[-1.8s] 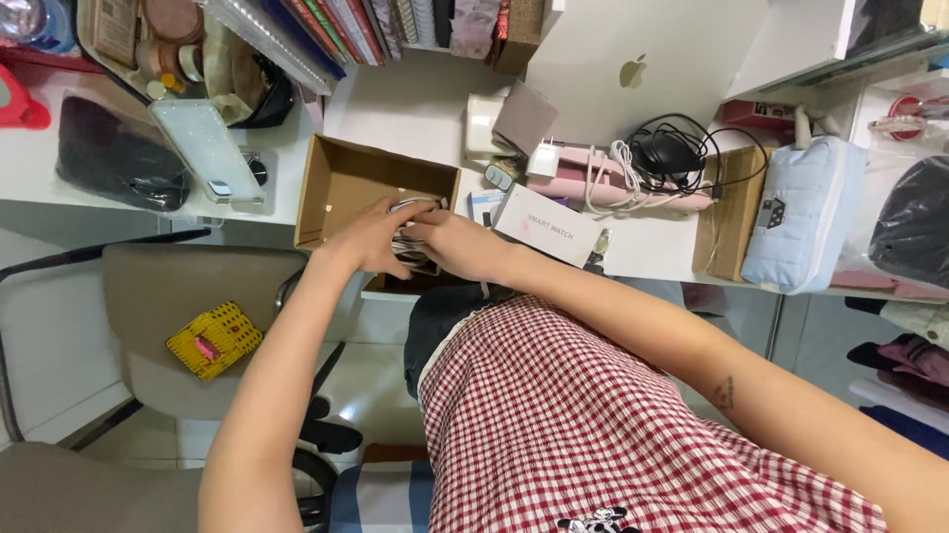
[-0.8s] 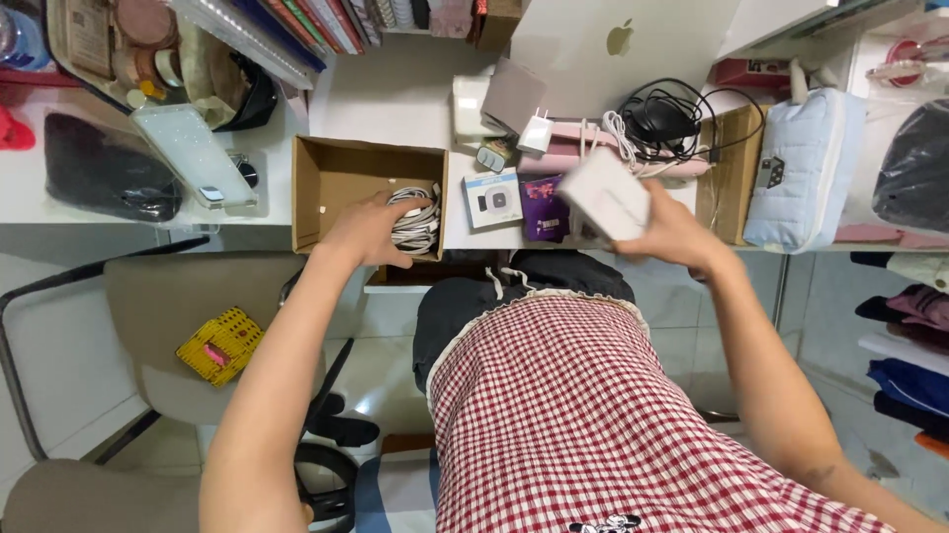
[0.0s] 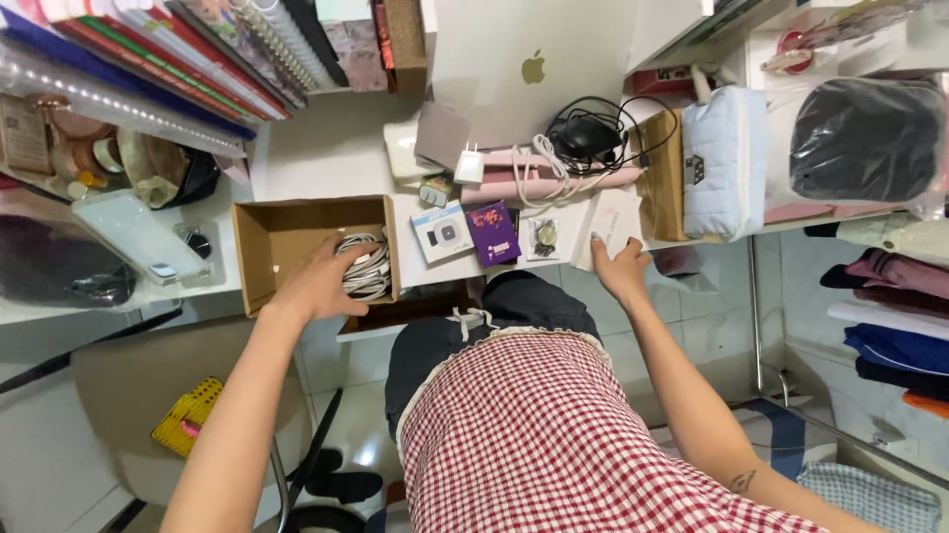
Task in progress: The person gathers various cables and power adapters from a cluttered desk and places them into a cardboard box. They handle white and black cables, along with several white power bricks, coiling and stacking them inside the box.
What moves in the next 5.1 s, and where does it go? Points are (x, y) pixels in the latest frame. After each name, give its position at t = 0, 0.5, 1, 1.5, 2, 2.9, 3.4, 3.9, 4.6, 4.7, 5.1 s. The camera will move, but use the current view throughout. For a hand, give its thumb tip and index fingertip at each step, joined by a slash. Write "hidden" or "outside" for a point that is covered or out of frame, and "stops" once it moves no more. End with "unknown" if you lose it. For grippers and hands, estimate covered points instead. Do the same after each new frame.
open cardboard box: (314, 255) (314, 255) (314, 255) (305, 264) (290, 274) stops
bundle of white cables: (365, 266) (359, 268) (359, 275) (351, 282) (342, 283) (328, 289) stops
white smart watch box: (608, 228) (580, 270) stops
black wired mouse: (586, 138) (586, 138) (569, 152) (570, 146) (603, 114) (519, 346) (523, 347) (451, 384) (374, 282) (335, 282) (263, 243)
left hand: (368, 314)/(377, 247) (362, 317)/(369, 243) (374, 337)/(361, 234) (349, 248)/(336, 233) (334, 242)/(323, 230) (542, 373)/(537, 310) (531, 359)/(534, 319) (455, 394)/(490, 366) (359, 284)/(348, 247) (318, 271)/(318, 245) (281, 219)/(223, 248)
right hand: (594, 241)/(631, 242) (605, 186)/(605, 103) (592, 179)/(565, 123) (592, 167)/(568, 116) (610, 152)/(604, 92) (568, 359)/(493, 288) (595, 309)/(439, 243) (518, 238)/(499, 220) (431, 270)/(408, 250) (406, 295)/(364, 244) (406, 317)/(391, 293)

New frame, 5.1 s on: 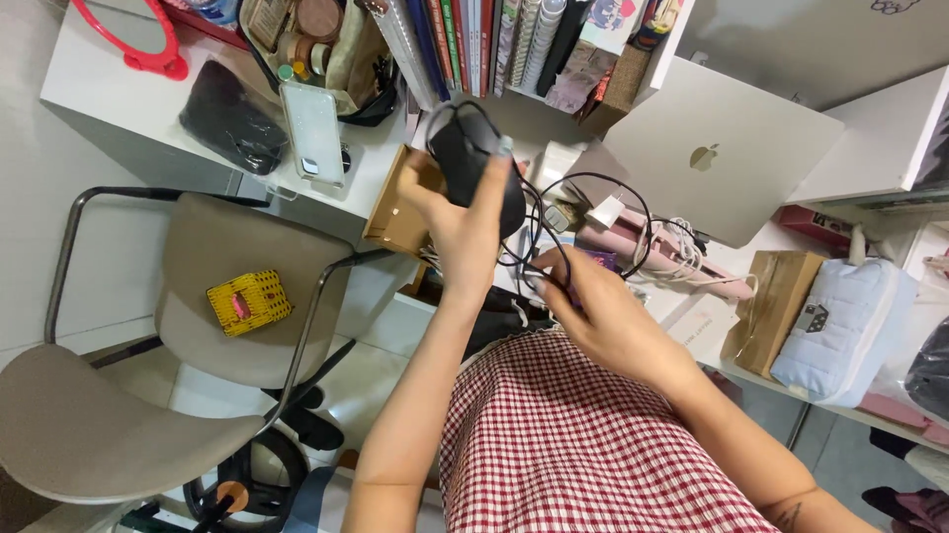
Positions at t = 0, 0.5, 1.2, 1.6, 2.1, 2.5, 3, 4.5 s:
black wired mouse: (476, 167) (562, 286) (471, 194) (532, 295) (481, 224) (544, 322) (453, 254) (462, 194)
left hand: (511, 155)/(429, 156) (581, 344)/(578, 249) (502, 197)/(456, 167) (509, 314)/(557, 242) (500, 224)/(460, 203) (547, 375)/(566, 279) (460, 244)/(449, 235) (454, 167)/(459, 193)
right hand: (537, 287)/(532, 262) (564, 255)/(584, 251) (516, 324)/(509, 321) (560, 215)/(577, 231) (534, 335)/(536, 338) (554, 280)/(569, 279) (507, 306)/(496, 290) (458, 206)/(459, 179)

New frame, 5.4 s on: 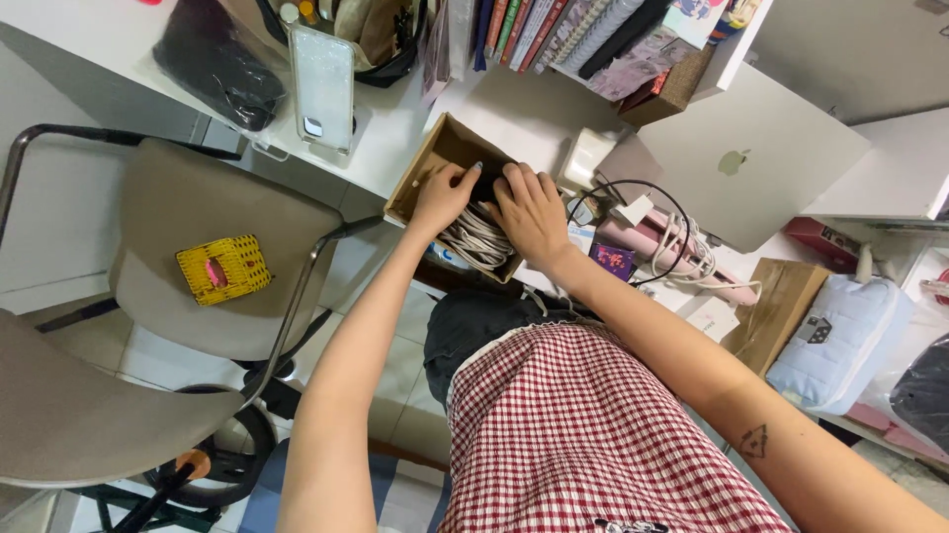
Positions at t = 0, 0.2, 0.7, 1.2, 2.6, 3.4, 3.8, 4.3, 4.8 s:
black wired mouse: (488, 179) (494, 184) (499, 193) (512, 199) (504, 191) stops
black cable: (641, 192) (641, 192) (641, 192) (641, 192) (654, 207) (714, 253) (718, 217) (477, 310) (358, 286)
left hand: (482, 167)/(472, 174) (487, 161)/(484, 155) (503, 187)/(501, 176) (509, 170)/(478, 153) (481, 148)/(475, 142) (712, 273)/(689, 259) (643, 220)/(678, 232) (444, 263)/(467, 282) (361, 287)/(376, 299)
right hand: (486, 206)/(503, 188) (501, 188)/(510, 173) (519, 211)/(515, 177) (544, 205)/(539, 205) (685, 233)/(681, 226) (720, 266)/(713, 256) (761, 253)/(757, 257) (520, 196)/(515, 184) (501, 207)/(496, 199)

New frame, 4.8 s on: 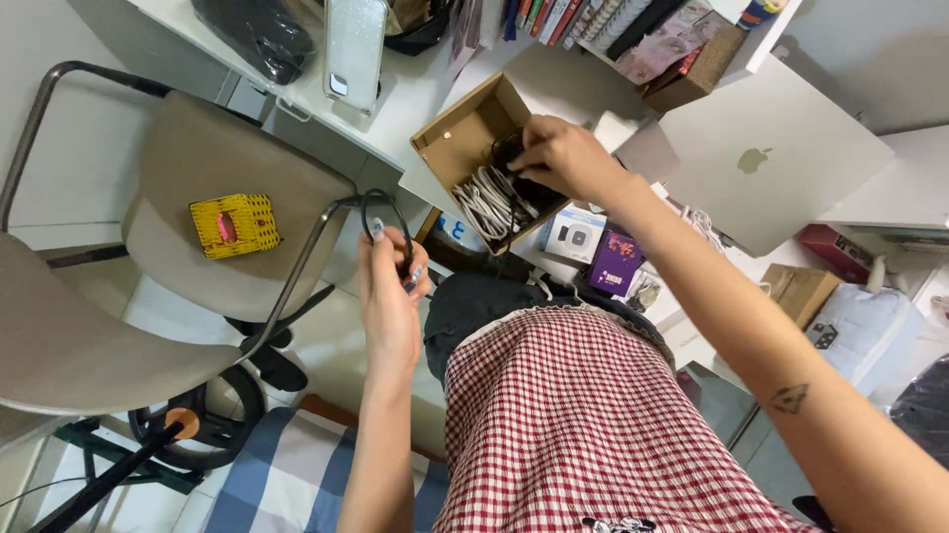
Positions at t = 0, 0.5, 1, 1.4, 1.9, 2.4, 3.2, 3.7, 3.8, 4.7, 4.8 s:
black cable: (384, 225) (404, 224) (435, 216) (440, 208) (418, 232) (440, 281) (476, 316) (532, 282) (555, 320) (544, 245) (537, 243)
left hand: (384, 234)/(397, 248) (399, 230)/(413, 244) (419, 224)/(452, 235) (420, 211)/(470, 245) (433, 233)/(461, 263) (387, 237)/(444, 274) (452, 239)/(461, 249) (525, 289)/(527, 297) (564, 312)/(565, 359) (525, 226)/(523, 228) (519, 215)/(509, 211)
right hand: (526, 177)/(522, 168) (554, 196)/(561, 189) (553, 185)/(565, 184) (556, 182)/(563, 178) (517, 329)/(546, 251) (490, 350)/(481, 357) (539, 341)/(550, 350) (565, 326)/(557, 322) (585, 320)/(583, 315) (562, 257)/(571, 230) (543, 260)/(552, 231)

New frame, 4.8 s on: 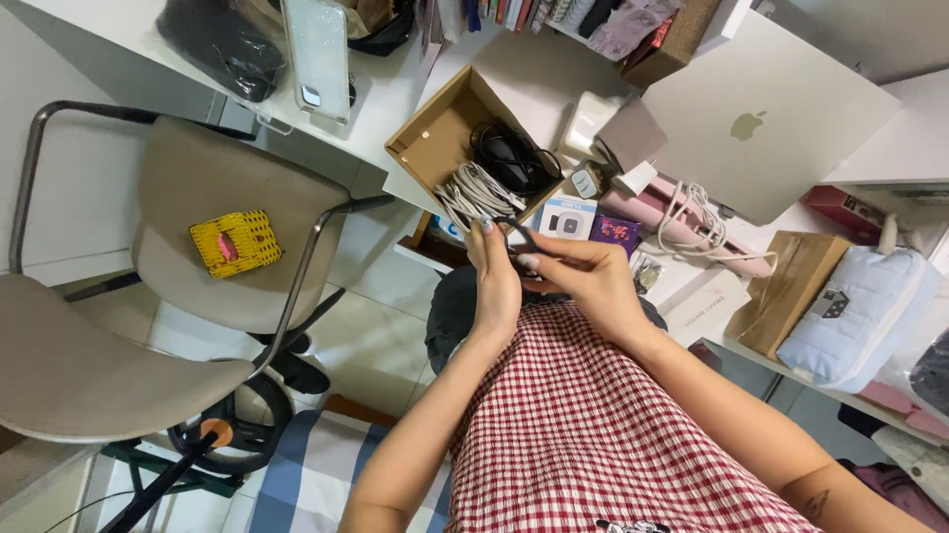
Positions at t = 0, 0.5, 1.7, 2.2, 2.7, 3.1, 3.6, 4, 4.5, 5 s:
black cable: (515, 243) (519, 186) (527, 157) (531, 155) (535, 154) (523, 176) (492, 175) stops
left hand: (490, 219)/(484, 213) (467, 157)/(472, 164) (523, 152)/(513, 138) (525, 156)/(513, 140) (509, 135)/(518, 138) (477, 189)/(501, 130) (485, 175)/(495, 129) (482, 174)/(476, 146) (476, 165)/(476, 159) (499, 193)/(496, 178)
right hand: (518, 263)/(524, 232) (542, 212)/(554, 187) (537, 169)/(544, 156) (527, 165)/(542, 150) (535, 164)/(553, 149) (537, 180)/(540, 166) (507, 182)/(504, 183) (498, 204)/(492, 201) (499, 199)/(492, 193) (505, 199)/(512, 206)

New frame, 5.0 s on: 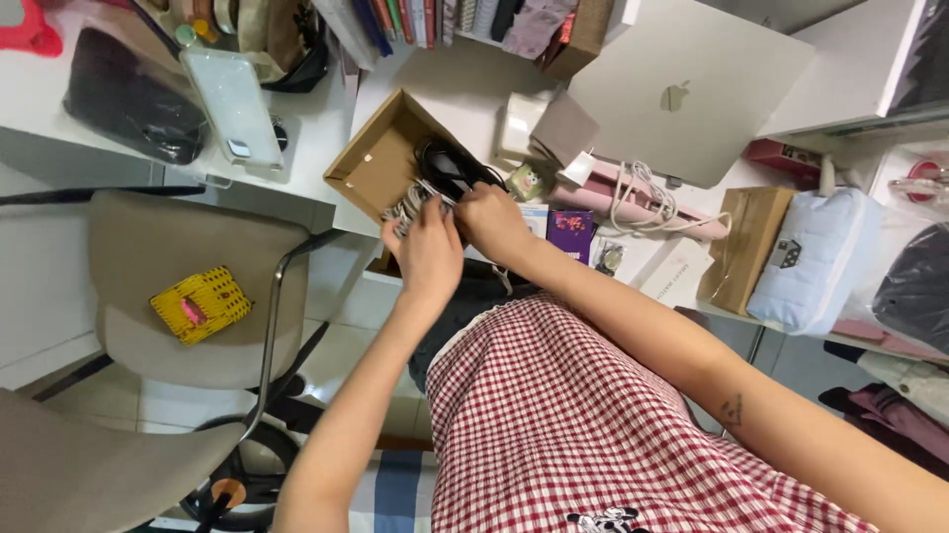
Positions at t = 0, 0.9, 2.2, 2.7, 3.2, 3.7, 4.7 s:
small coiled white cable: (641, 178) (689, 153) hidden hidden hidden hidden (482, 165)
left hand: (447, 215)/(442, 201) (442, 244)/(458, 212) (449, 234)/(450, 213) (428, 198)/(418, 166) (427, 158)/(429, 151) (446, 171)/(427, 152) (446, 173)/(430, 161)
right hand: (457, 217)/(464, 223) (710, 164)/(706, 156) (483, 189)/(491, 202) (492, 204)/(485, 204) (491, 210)/(495, 210) (475, 230)/(480, 218) (511, 146)/(517, 149)

